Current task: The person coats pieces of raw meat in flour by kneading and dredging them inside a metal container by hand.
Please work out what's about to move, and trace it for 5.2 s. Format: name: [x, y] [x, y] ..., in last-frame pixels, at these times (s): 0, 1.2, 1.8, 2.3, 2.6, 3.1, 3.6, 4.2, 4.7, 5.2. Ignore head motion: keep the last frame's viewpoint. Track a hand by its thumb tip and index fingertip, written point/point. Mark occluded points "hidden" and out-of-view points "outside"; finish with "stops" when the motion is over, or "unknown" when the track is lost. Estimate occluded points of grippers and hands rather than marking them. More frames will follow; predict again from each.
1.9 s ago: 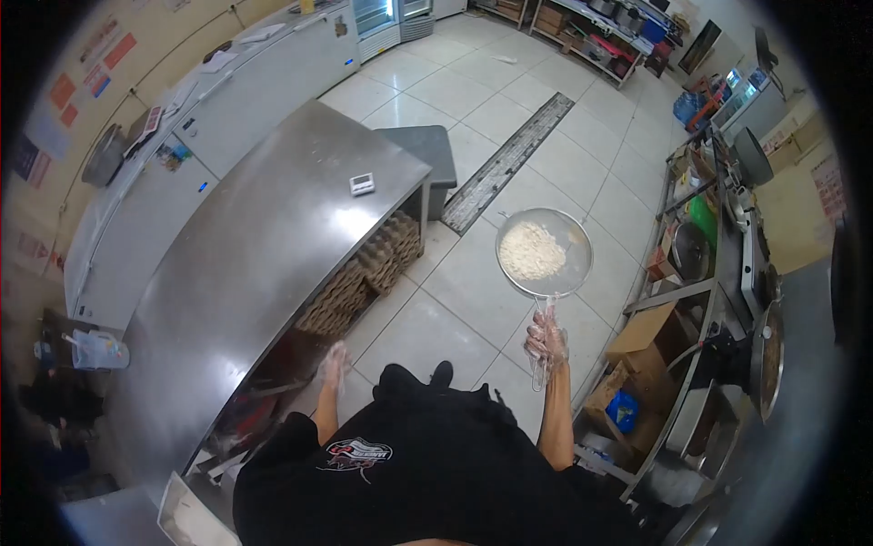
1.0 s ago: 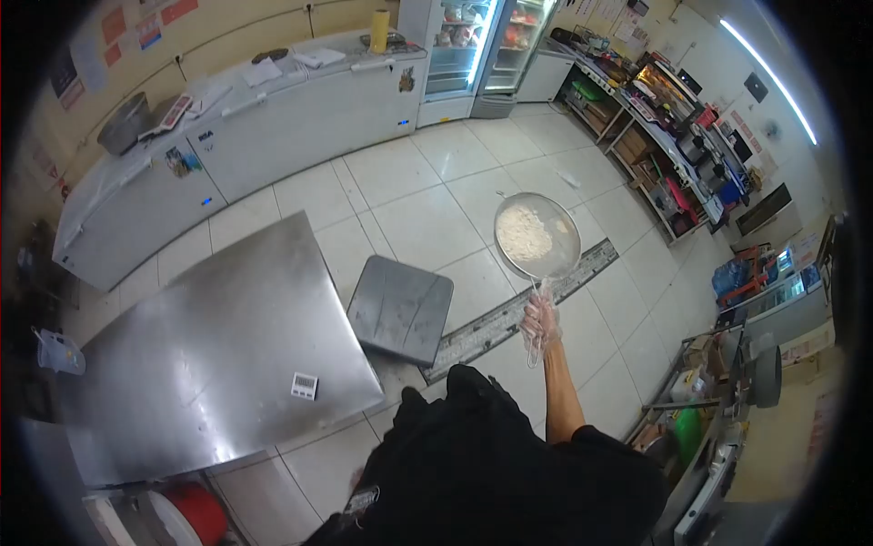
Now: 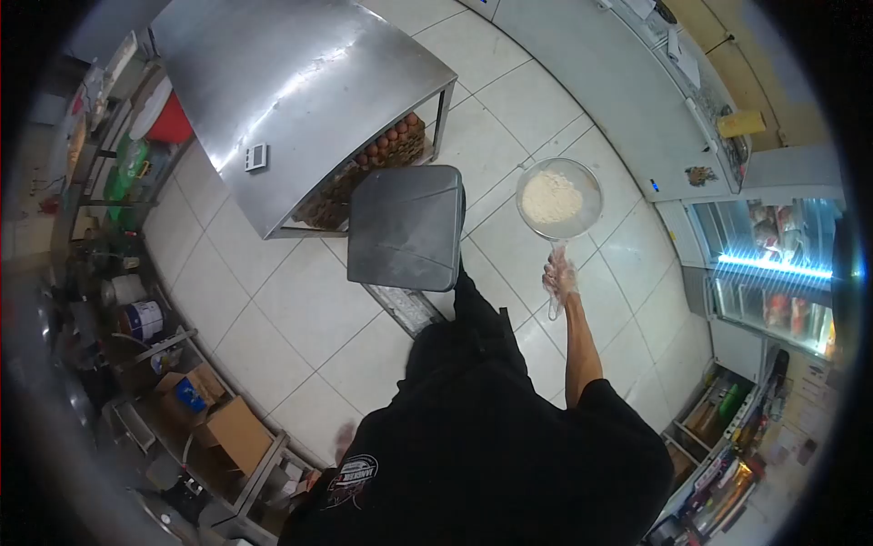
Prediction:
metal mesh sieve with handle: [559, 201] [440, 218] [343, 191] [162, 188] [116, 192] [127, 109] [91, 131] [64, 128] [46, 134] [49, 149]
left hand: [340, 412]/[340, 402] [342, 441]/[347, 437] [261, 338]/[261, 331] unknown
right hand: [550, 243]/[541, 255] [441, 268]/[443, 265] [361, 267]/[366, 255] unknown

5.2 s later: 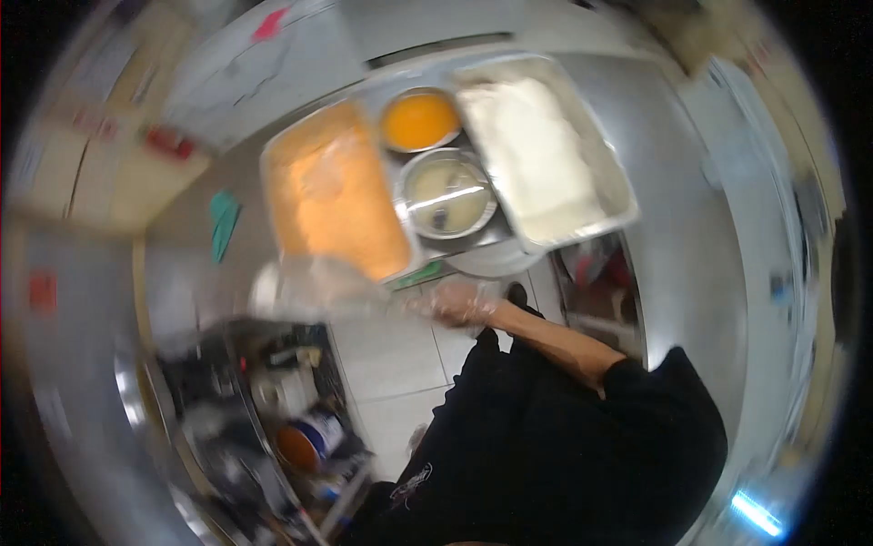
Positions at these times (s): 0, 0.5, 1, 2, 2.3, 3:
metal mesh sieve with handle: [321, 289] [567, 375] [594, 505] hidden hidden hidden
left hand: [374, 395]/[382, 394] [389, 347]/[390, 355] [505, 436]/[501, 428] [554, 358]/[557, 337] [564, 254]/[556, 243] [538, 186]/[531, 186]
right hand: [431, 311]/[415, 300] [582, 423]/[578, 431] [556, 512]/[555, 514] [608, 329]/[625, 306] [550, 190]/[570, 169] [484, 88]/[486, 78]

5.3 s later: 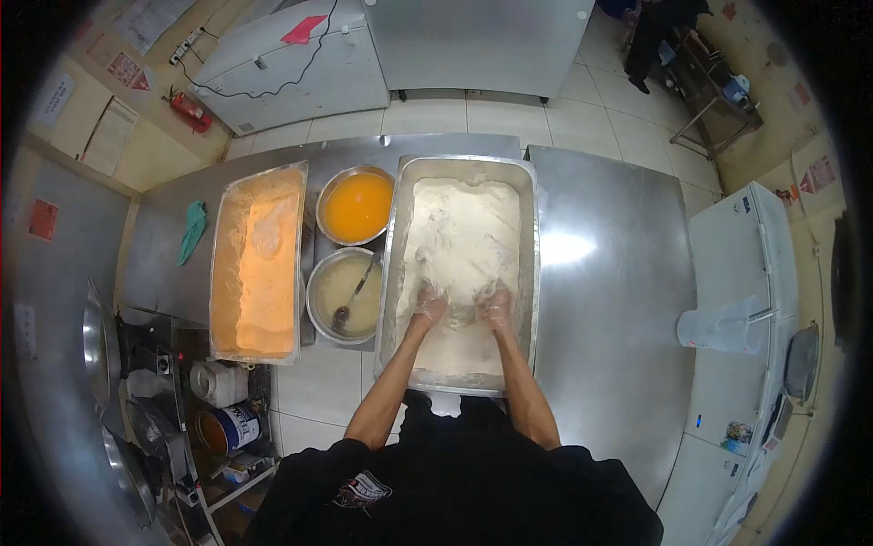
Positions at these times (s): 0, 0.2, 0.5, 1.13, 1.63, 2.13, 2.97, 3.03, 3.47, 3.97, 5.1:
left hand: [448, 296]/[435, 283] [448, 261]/[413, 236] [439, 285]/[428, 256] [446, 273]/[428, 269] [440, 322]/[432, 313] [439, 345]/[436, 339] [422, 367]/[418, 348] [424, 367]/[419, 348] [439, 316]/[415, 288] [426, 318]/[430, 314] [418, 360]/[416, 343]
right hand: [484, 291]/[482, 287] [493, 250]/[499, 239] [466, 242]/[468, 219] [470, 284]/[491, 272] [475, 319]/[494, 304] [492, 329]/[487, 327] [441, 222]/[456, 195] [427, 228]/[440, 198] [459, 294]/[471, 265] [468, 292]/[474, 291] [469, 217]/[445, 218]

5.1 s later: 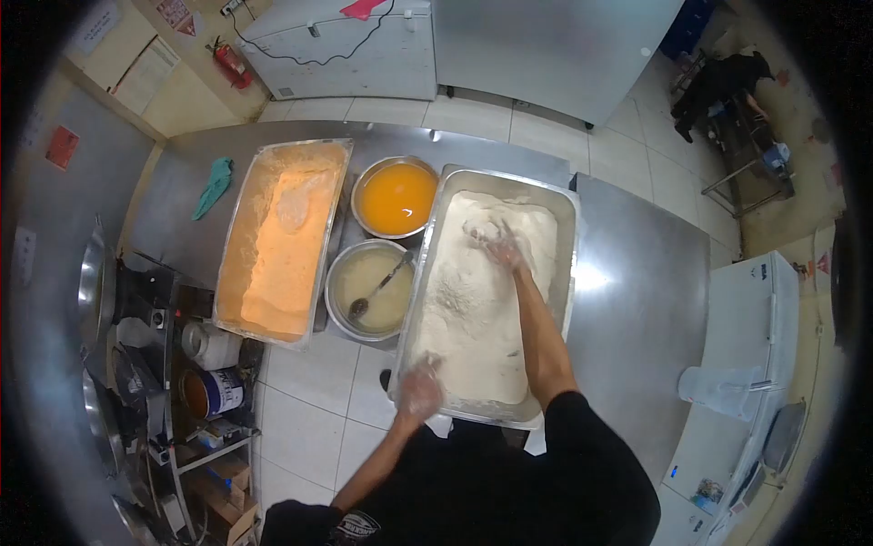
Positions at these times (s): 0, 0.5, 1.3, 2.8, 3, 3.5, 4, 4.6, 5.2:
left hand: [437, 372]/[438, 354] [444, 367]/[436, 342] [459, 338]/[453, 325] [441, 367]/[431, 346] [461, 329]/[443, 300] [452, 322]/[453, 323] [448, 359]/[449, 361] [438, 383]/[439, 370] [456, 336]/[447, 308]
right hand: [512, 236]/[489, 232] [462, 280]/[465, 250] [506, 324]/[499, 311] [459, 301]/[453, 282] [484, 327]/[491, 300] [509, 319]/[514, 320] [512, 338]/[510, 326] [490, 268]/[507, 251] [496, 373]/[496, 335]

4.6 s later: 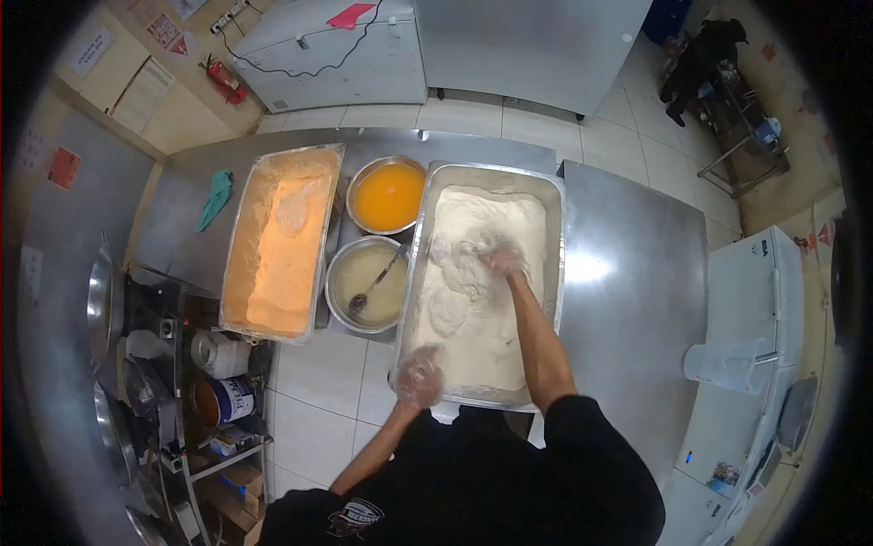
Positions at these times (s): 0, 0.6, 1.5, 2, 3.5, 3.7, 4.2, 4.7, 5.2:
raw chicken piece: hidden hidden [489, 335] [493, 337] [372, 283] [370, 284] [366, 268] [479, 245] [469, 247]
left hand: [435, 368]/[435, 355] [451, 322]/[441, 296] [463, 296]/[447, 285] [456, 290]/[456, 285] [351, 277]/[354, 270] [352, 285]/[356, 279] [338, 243]/[339, 239] [454, 276]/[457, 272] [456, 334]/[455, 316]
right hand: [481, 255]/[497, 238] [490, 355]/[489, 318] [495, 317]/[500, 315] [497, 353]/[506, 348] [366, 294]/[376, 295] [368, 298]/[375, 293] [369, 256]/[375, 257] [500, 261]/[509, 253] [493, 319]/[502, 306]

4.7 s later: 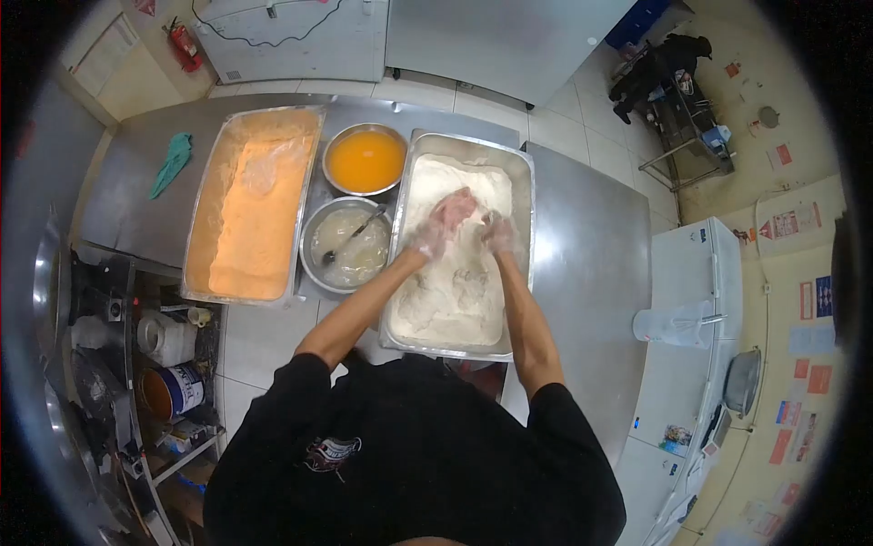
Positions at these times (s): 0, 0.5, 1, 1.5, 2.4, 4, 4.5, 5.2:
raw chicken piece: hidden [467, 268] [461, 278] [459, 255] [372, 224] [462, 211] stops
flour-coated chicken piece: hidden hidden hidden hidden hidden [446, 287] [452, 287] [468, 260]
left hand: [439, 235]/[440, 231] [436, 293]/[433, 276] [447, 278]/[442, 259] [458, 241]/[455, 234] [334, 201]/[334, 203] [428, 291]/[430, 268] [451, 298]/[439, 269] [432, 319]/[434, 305]
right hand: [478, 223]/[486, 216] [472, 277]/[477, 266] [485, 281]/[486, 277] [488, 248]/[489, 245] [368, 212]/[376, 210] [453, 278]/[452, 272] [461, 288]/[471, 270] [467, 250]/[472, 254]

